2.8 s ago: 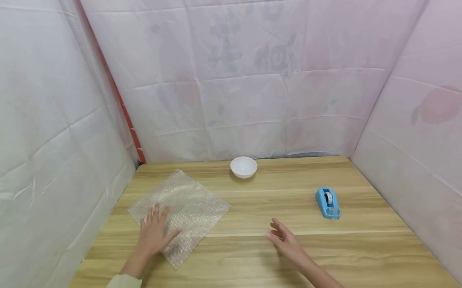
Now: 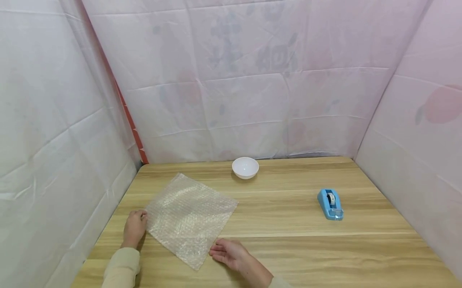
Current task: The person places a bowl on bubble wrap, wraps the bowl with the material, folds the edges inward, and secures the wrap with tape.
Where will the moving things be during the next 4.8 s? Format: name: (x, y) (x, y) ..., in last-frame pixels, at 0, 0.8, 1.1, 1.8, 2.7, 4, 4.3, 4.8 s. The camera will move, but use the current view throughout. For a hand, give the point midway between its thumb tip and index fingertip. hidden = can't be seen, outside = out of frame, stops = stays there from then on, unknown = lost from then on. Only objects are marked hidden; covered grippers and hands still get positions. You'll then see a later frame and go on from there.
clear bubble wrap sheet: (190, 218) (195, 218) (197, 218) (202, 216) (222, 213) (248, 216) (253, 217) (253, 218)
left hand: (149, 220) (151, 220) (150, 221) (159, 228) (180, 230) (209, 240) stops
right hand: (220, 248) (226, 246) (230, 242) (244, 234) (272, 228) (304, 228) (309, 230) (309, 231)

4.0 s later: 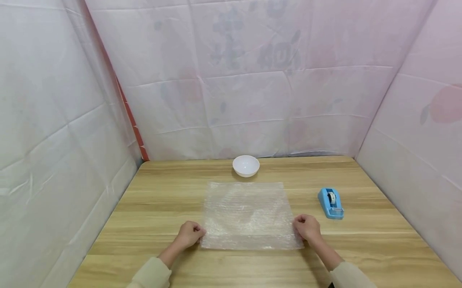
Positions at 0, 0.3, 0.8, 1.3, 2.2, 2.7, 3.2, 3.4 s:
left hand: (209, 238) (213, 240) (211, 240) (209, 232) (226, 176) (235, 176) (240, 175) (242, 174)

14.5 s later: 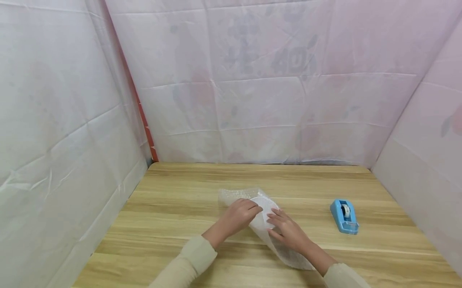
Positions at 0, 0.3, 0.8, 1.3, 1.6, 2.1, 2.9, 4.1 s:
left hand: (267, 213) (275, 211) (279, 211) (274, 214) (271, 226) (274, 233) stops
right hand: (276, 230) (279, 230) (281, 232) (280, 231) (280, 230) (280, 229) (305, 229) (313, 246)

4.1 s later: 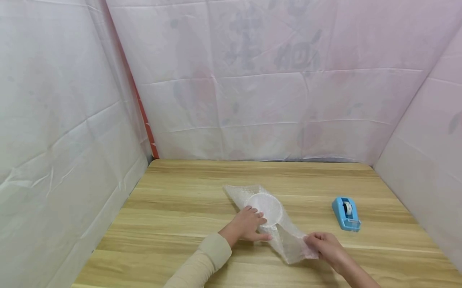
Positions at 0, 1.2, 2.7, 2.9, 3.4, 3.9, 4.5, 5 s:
clear bubble wrap sheet: (269, 222) (262, 213) (262, 211) (263, 210) (263, 210) (261, 210) stops
left hand: (277, 233) (276, 233) (271, 234) (270, 229) (265, 212) (237, 194) (238, 195) (242, 193)
right hand: (313, 244) (291, 215) (273, 224) stops

